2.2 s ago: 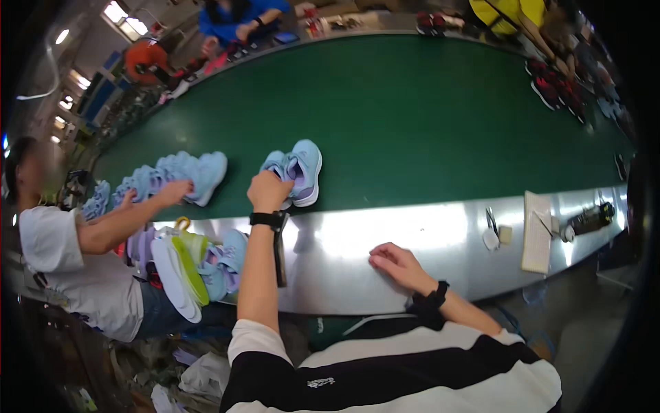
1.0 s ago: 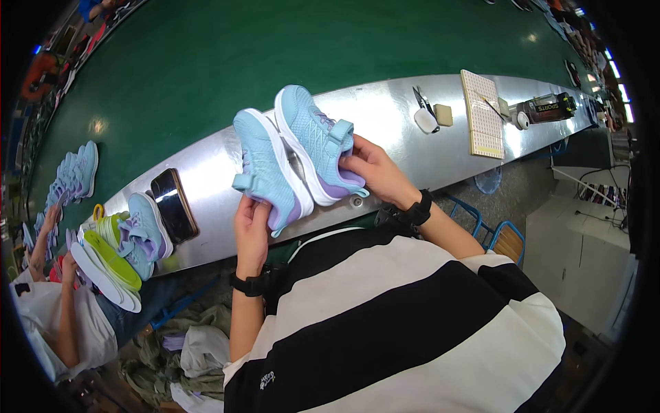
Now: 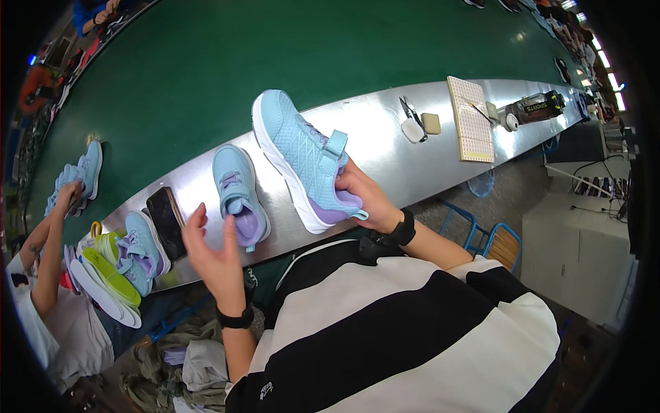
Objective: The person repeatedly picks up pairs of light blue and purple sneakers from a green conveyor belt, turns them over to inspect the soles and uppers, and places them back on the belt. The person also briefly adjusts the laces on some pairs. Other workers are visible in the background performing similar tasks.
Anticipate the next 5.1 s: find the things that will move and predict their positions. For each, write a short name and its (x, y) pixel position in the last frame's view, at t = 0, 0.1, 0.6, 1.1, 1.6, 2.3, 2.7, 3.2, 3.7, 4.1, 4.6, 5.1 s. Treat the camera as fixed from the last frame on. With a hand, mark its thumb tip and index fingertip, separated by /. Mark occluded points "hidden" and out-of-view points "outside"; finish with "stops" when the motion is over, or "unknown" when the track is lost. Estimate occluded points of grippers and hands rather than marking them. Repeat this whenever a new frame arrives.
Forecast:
light blue sneaker (pair 1, left): (240, 194) (240, 194) (240, 194) (240, 194) (240, 194) (240, 194) (240, 194) (240, 194) (240, 194) (244, 198) (230, 186) (254, 197)
light blue sneaker (pair 1, right): (306, 160) (304, 163) (307, 161) (314, 170) (325, 173) (323, 172) (324, 167) (292, 181) (292, 181) (289, 170) (286, 150) (304, 167)
black thread snips: (410, 113) (410, 113) (410, 113) (410, 113) (410, 109) (346, 178) (324, 181) (378, 152) (398, 153) stops
left hand: (224, 218)/(204, 207) (233, 208)/(225, 196) (284, 182)/(282, 166) (296, 192)/(292, 185) (312, 189)/(309, 185) (313, 189)/(308, 185) (315, 188)/(310, 185) (274, 200)/(270, 202) (218, 199)/(191, 183) (242, 226)/(243, 206) (248, 228)/(206, 205) (193, 207)/(204, 206)
right hand: (329, 179)/(313, 148) (327, 182)/(312, 150) (336, 185)/(326, 148) (341, 180)/(329, 160) (403, 116)/(418, 112) (346, 190)/(350, 170) (332, 188)/(341, 177) (370, 151)/(380, 135) (297, 215)/(309, 174) (312, 185)/(296, 172) (321, 191)/(317, 145) (324, 157)/(324, 137)

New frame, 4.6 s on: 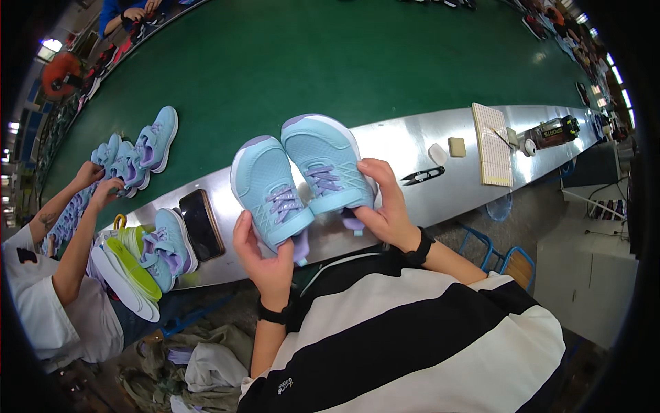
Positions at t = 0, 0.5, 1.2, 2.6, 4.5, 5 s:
light blue sneaker (pair 1, left): (270, 194) (289, 207) (289, 207) (294, 173) hidden outside
light blue sneaker (pair 1, right): (328, 165) (339, 182) (335, 182) (333, 165) hidden outside
light blue sneaker (pair 2, left): hidden hidden hidden hidden (299, 230) (269, 213)
light blue sneaker (pair 2, right): (159, 138) (159, 138) (159, 138) (159, 138) (325, 188) (317, 192)
left hand: (282, 235)/(244, 210) (230, 211)/(239, 211) (237, 215)/(242, 223) (264, 211)/(271, 197) (298, 254)/(281, 234) (255, 245)/(261, 220)
right hand: (354, 205)/(356, 163) (358, 175)/(357, 156) (351, 180)/(347, 162) (323, 195)/(320, 191) (342, 207)/(342, 182) (333, 212)/(320, 181)

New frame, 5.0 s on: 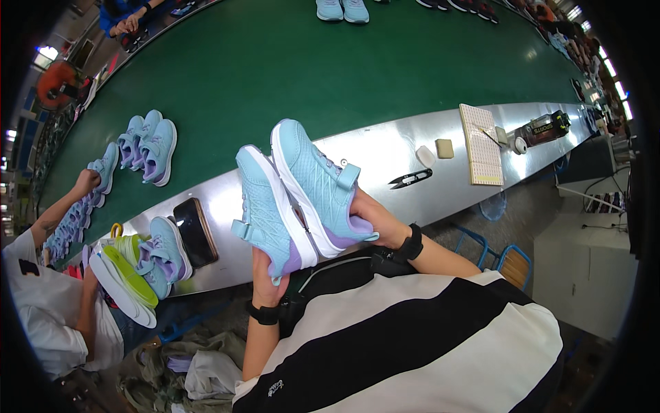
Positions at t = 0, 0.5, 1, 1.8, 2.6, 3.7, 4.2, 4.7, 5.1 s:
light blue sneaker (pair 2, left): (272, 212) (285, 210) (266, 199) (286, 191) hidden hidden hidden hidden hidden
light blue sneaker (pair 2, right): (321, 188) (324, 184) (325, 178) (320, 178) outside stops
light blue sneaker (pair 3, left): (146, 137) (146, 137) (146, 137) (146, 137) (146, 137) (258, 212) (255, 221) (263, 223) (256, 226)
light blue sneaker (pair 3, right): (159, 152) (159, 152) (159, 152) (159, 152) (159, 152) (291, 222) (293, 201) (300, 200) (311, 196)
left hand: (259, 242)/(264, 219) (292, 243)/(266, 214) (239, 215)/(260, 198) (269, 221)/(266, 202) (265, 234)/(263, 225) (264, 237)/(250, 222) (247, 249)/(252, 226) (274, 251)/(253, 229) (235, 232)/(250, 216)
right hand: (337, 207)/(322, 178) (338, 217)/(332, 175) (346, 164)/(317, 167) (332, 195)/(313, 185) outside (328, 230)/(328, 204) (321, 218)/(309, 187) (325, 227)/(316, 194) (330, 180)/(318, 175)

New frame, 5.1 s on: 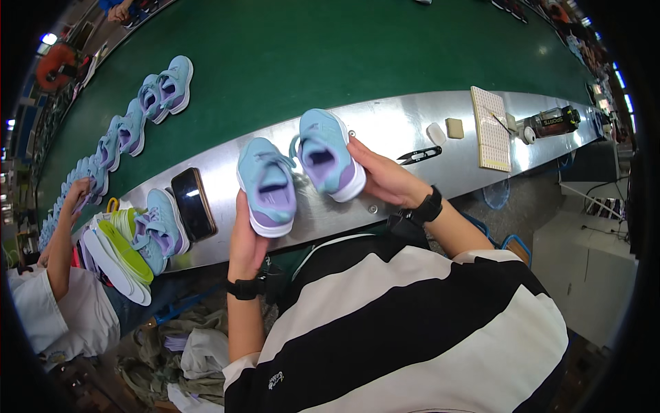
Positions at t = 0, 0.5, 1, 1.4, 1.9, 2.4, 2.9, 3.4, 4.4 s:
light blue sneaker (pair 3, left): (266, 187) (265, 179) (270, 199) (292, 192) (300, 132) (279, 92) outside stops
light blue sneaker (pair 3, right): (330, 155) (318, 148) (338, 169) (330, 171) (340, 154) (320, 131) outside stops
light blue sneaker (pair 4, left): (154, 98) (154, 98) (154, 98) (154, 98) (154, 98) (154, 98) (154, 98) (181, 106) (230, 199)
light blue sneaker (pair 4, right): (176, 85) (176, 85) (176, 85) (176, 85) (176, 85) (176, 85) (176, 85) (212, 79) (282, 173)
left hand: (241, 194)/(257, 178) (239, 195)/(254, 173) (267, 231)/(236, 195) (265, 206)/(254, 189) (262, 198)/(261, 184) (256, 210)/(259, 205) (251, 211)/(251, 206) (241, 208)/(236, 196) (221, 230)/(219, 203)
right hand: (349, 141)/(333, 137) (344, 148)/(327, 128) (356, 199)/(361, 136) (345, 168)/(348, 131) (326, 160)/(317, 151) (305, 109)/(304, 99) (193, 19)/(197, 8) (201, 133)/(199, 109) (296, 193)/(291, 152)

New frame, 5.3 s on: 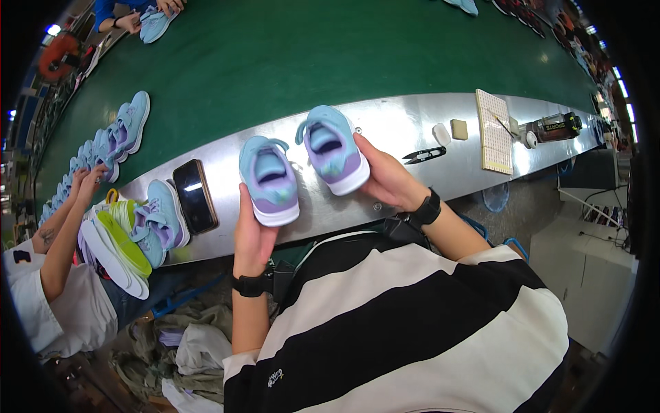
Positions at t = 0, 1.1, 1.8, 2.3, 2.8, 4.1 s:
light blue sneaker (pair 4, left): (268, 181) (268, 147) (268, 147) (304, 163) (317, 21) outside
light blue sneaker (pair 4, right): (335, 150) (353, 160) (338, 159) (341, 150) (339, 57) outside
left hand: (241, 185)/(261, 170) (311, 167)/(305, 156) (267, 192)/(257, 187) (300, 199)/(288, 176) (274, 197)/(273, 195) (255, 211)/(235, 200)
right hand: (355, 131)/(333, 133) (394, 136)/(331, 155) (355, 162)/(365, 131) (368, 185)/(350, 180) (332, 33)/(349, 31) (282, 198)/(274, 179)

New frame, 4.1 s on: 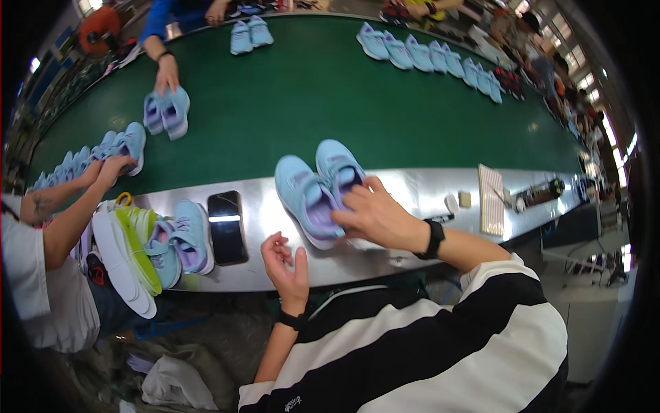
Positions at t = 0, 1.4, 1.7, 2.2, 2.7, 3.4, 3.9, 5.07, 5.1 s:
light blue sneaker (pair 5, left): (307, 200) (305, 235) (296, 230) (294, 210) (308, 211) (379, 45) (379, 45) hidden hidden
light blue sneaker (pair 5, right): (342, 178) (351, 221) (356, 219) (332, 201) (340, 203) (353, 44) (353, 44) hidden hidden
light blue sneaker (pair 6, left): hidden hidden hidden hidden hidden hidden (133, 149) (337, 218) (336, 218)
light blue sneaker (pair 6, right): hidden (159, 138) (159, 138) (159, 138) (159, 138) (159, 138) (159, 138) (344, 217) (345, 216)
left hand: (304, 248)/(286, 234) (324, 248)/(307, 223) (296, 229)/(297, 217) (296, 223)/(300, 210) (295, 238)/(290, 223) (298, 258)/(304, 252) (216, 182)/(206, 163) (317, 252)/(300, 236) (315, 252)/(297, 234)
right hand: (338, 239)/(336, 220) (384, 238)/(386, 200) (394, 209)/(379, 196) (383, 204)/(376, 188) (352, 233)/(349, 230) outside (374, 264)/(360, 243) (367, 244)/(375, 214) (367, 243)/(376, 214)

